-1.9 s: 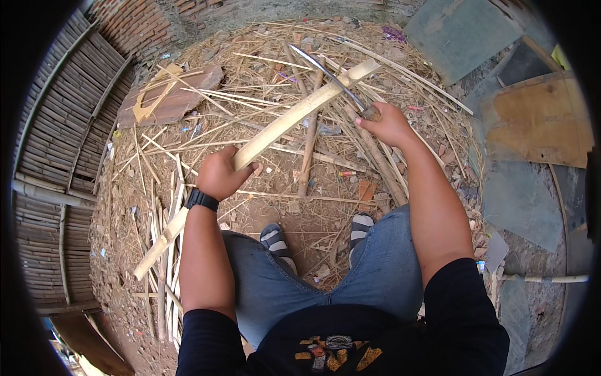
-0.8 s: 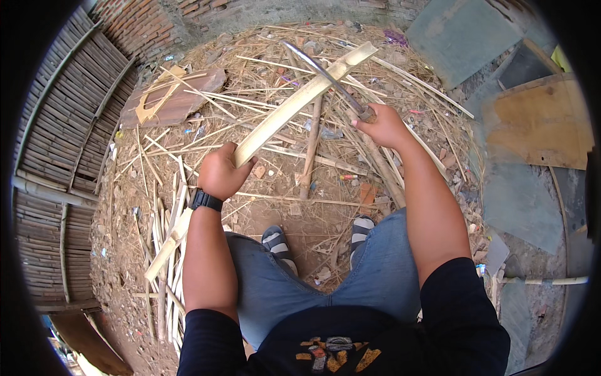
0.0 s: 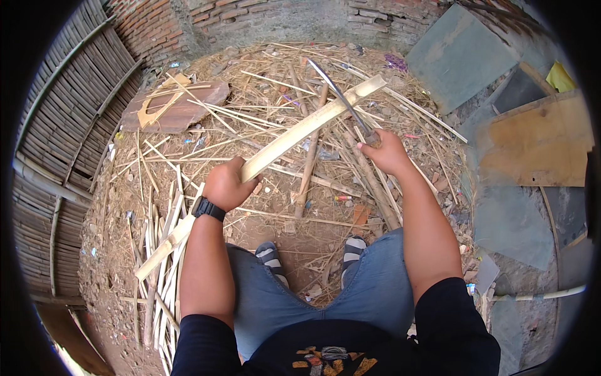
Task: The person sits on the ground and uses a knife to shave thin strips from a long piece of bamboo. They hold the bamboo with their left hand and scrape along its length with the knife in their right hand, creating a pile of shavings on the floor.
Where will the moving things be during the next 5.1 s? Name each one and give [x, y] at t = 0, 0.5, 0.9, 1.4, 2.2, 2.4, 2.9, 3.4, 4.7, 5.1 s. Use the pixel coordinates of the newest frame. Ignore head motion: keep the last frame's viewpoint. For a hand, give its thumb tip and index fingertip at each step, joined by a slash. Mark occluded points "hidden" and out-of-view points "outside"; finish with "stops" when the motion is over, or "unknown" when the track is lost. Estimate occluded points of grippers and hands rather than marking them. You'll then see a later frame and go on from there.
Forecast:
long curved knife: [346, 102] [355, 102] [336, 110] [343, 102] [354, 105] [347, 102] [328, 110] [319, 118] [339, 108] [349, 104]
right hand: [361, 146]/[370, 137] [366, 144]/[375, 137] [358, 152]/[369, 137] [363, 146]/[373, 133] [367, 148]/[379, 136] [362, 147]/[374, 134] [357, 151]/[367, 133] [351, 155]/[359, 137] [360, 148]/[370, 135] [362, 147]/[374, 136]

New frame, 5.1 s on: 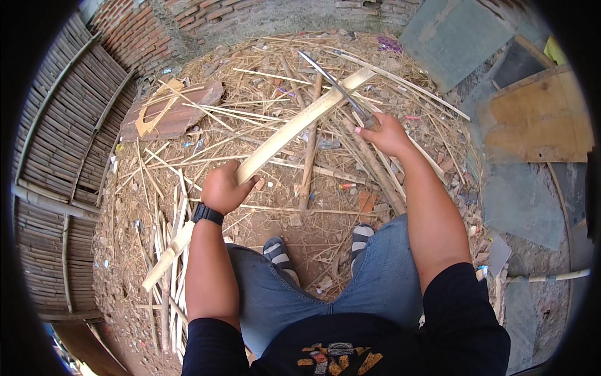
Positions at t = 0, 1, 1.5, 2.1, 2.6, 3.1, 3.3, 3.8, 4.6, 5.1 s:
long curved knife: [341, 89] [341, 89] [320, 96] [350, 77] [365, 71] [412, 75] [408, 79] [411, 70] [448, 177] [415, 202]
pale split bamboo slat: [262, 155] [263, 155] [259, 149] [261, 146] [262, 144] [215, 132] [163, 173] hidden hidden hidden
left hand: [256, 179]/[239, 175] [259, 179]/[242, 175] [253, 174]/[236, 172] [249, 174]/[233, 170] [253, 171]/[238, 169] [223, 144]/[204, 153] [171, 186]/[157, 201] [170, 299]/[148, 289] [224, 332]/[225, 334] [207, 317]/[205, 316]
right hand: [359, 133]/[370, 120] [358, 132]/[368, 121] [354, 132]/[365, 115] [360, 124]/[369, 116] [372, 118]/[381, 114] [391, 108]/[396, 114] [392, 112]/[398, 118] [402, 107]/[409, 111] [437, 207]/[442, 209] [417, 231]/[426, 228]

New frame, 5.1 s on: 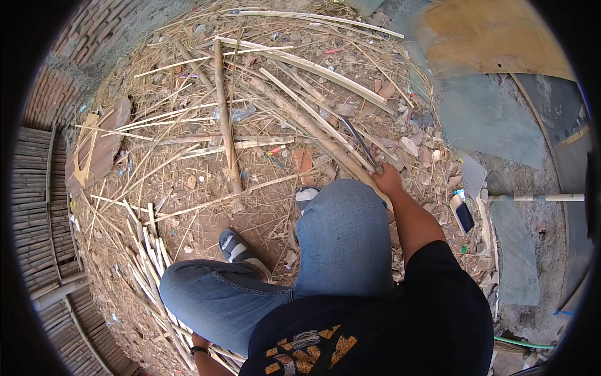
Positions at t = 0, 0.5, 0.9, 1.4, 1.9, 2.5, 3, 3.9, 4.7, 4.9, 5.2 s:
long curved knife: [361, 143] [366, 129] [363, 138] [353, 166] [392, 109] [384, 99] [382, 113] [381, 95] [390, 90] [387, 93] [389, 96]
green-backed bamboo slat: [319, 70] [319, 70] [319, 70] [319, 70] [319, 70] [319, 70] [319, 70] [306, 64] [315, 66] stops
left hand: [206, 326]/[204, 325] [215, 334]/[217, 335] [216, 323]/[214, 322] [223, 324]/[214, 317] unknown
right hand: [371, 174]/[381, 167] [375, 155]/[384, 154] [381, 166]/[386, 160] [381, 184]/[382, 174] [391, 118]/[397, 110] [383, 103]/[390, 100] [399, 102]/[404, 102] [391, 101]/[396, 96] [398, 97]/[404, 91] stops

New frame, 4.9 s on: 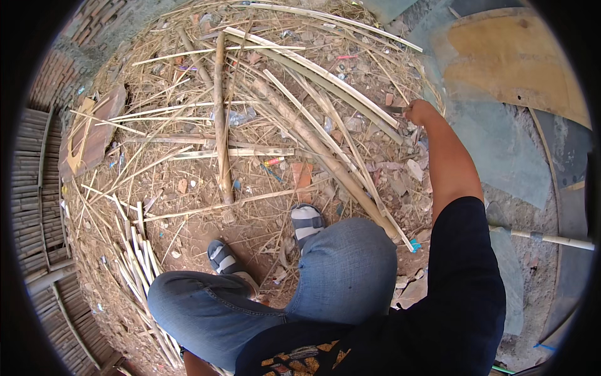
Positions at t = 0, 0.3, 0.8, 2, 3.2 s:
long curved knife: [397, 110] [399, 113] [398, 130] [379, 145] [516, 106]
green-backed bamboo slat: [324, 73] [324, 73] [324, 73] [320, 95] [377, 98]
right hand: [406, 116]/[412, 110] [408, 120]/[412, 112] [417, 132]/[419, 128] [382, 154]/[386, 143] [574, 191]/[577, 169]

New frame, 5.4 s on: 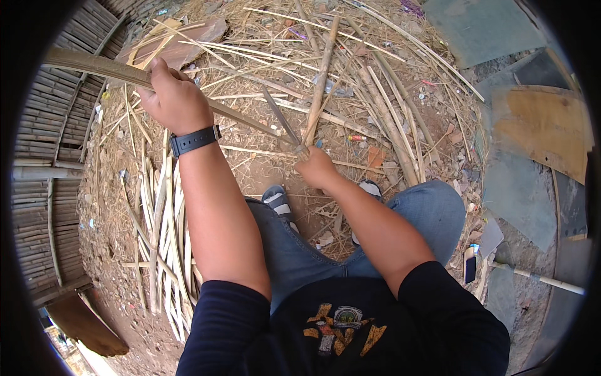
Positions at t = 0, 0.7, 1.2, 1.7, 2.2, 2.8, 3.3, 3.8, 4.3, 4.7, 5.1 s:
long curved knife: [284, 120] [280, 113] [303, 150] [315, 67] [263, 130] [249, 129] [276, 131] [294, 135] [305, 153] [214, 95] [377, 56]
green-backed bamboo slat: [169, 88] [166, 94] [170, 92] [176, 88] [159, 104] [161, 109] [164, 108] [165, 105] [161, 111] [152, 113] [159, 108]
left hand: [154, 62]/[163, 68] [145, 71]/[156, 80] [140, 67]/[162, 79] [145, 59]/[169, 73] [123, 86]/[140, 89] [117, 94]/[140, 99] [118, 96]/[141, 99] [120, 91]/[144, 97] [115, 101]/[139, 102] [61, 159]/[83, 142] [55, 193]/[70, 174]
right hand: [297, 165]/[302, 156] [295, 160]/[299, 150] [311, 182]/[316, 176] [297, 125]/[307, 117] [282, 172]/[288, 159] [275, 177]/[281, 161] [288, 176]/[295, 162] [300, 176]/[306, 166] [305, 182]/[311, 173] [275, 146]/[279, 128] [384, 99]/[393, 91]

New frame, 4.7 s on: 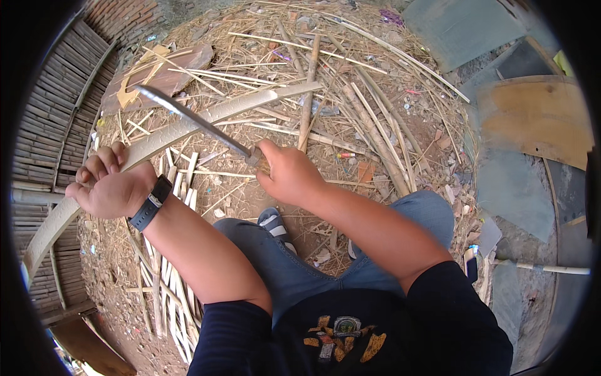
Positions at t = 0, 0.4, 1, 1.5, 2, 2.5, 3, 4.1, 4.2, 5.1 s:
long curved knife: [205, 126] [357, 75] [354, 61] [268, 88] [274, 87] [306, 78] [306, 82] [287, 91] [304, 78] [315, 58]
green-backed bamboo slat: [148, 147] [155, 142] [158, 138] [159, 138] [158, 142] [157, 148] [156, 154] [154, 149] [152, 149] [164, 135]
left hand: [67, 188]/[87, 174] [62, 219]/[77, 203] [64, 215]/[79, 200] [71, 197]/[90, 176] [59, 207]/[78, 193] [53, 224]/[72, 207] [52, 227]/[72, 207] [57, 218]/[79, 198] [56, 223]/[74, 203] [62, 230]/[76, 208]
right hand: [265, 171]/[267, 154] [367, 116]/[375, 108] [361, 110]/[370, 101] [330, 135]/[332, 111] [338, 130]/[338, 107] [347, 125]/[348, 108] [350, 131]/[351, 114] [336, 135]/[341, 121] [339, 129]/[346, 117] [348, 116]/[356, 102]

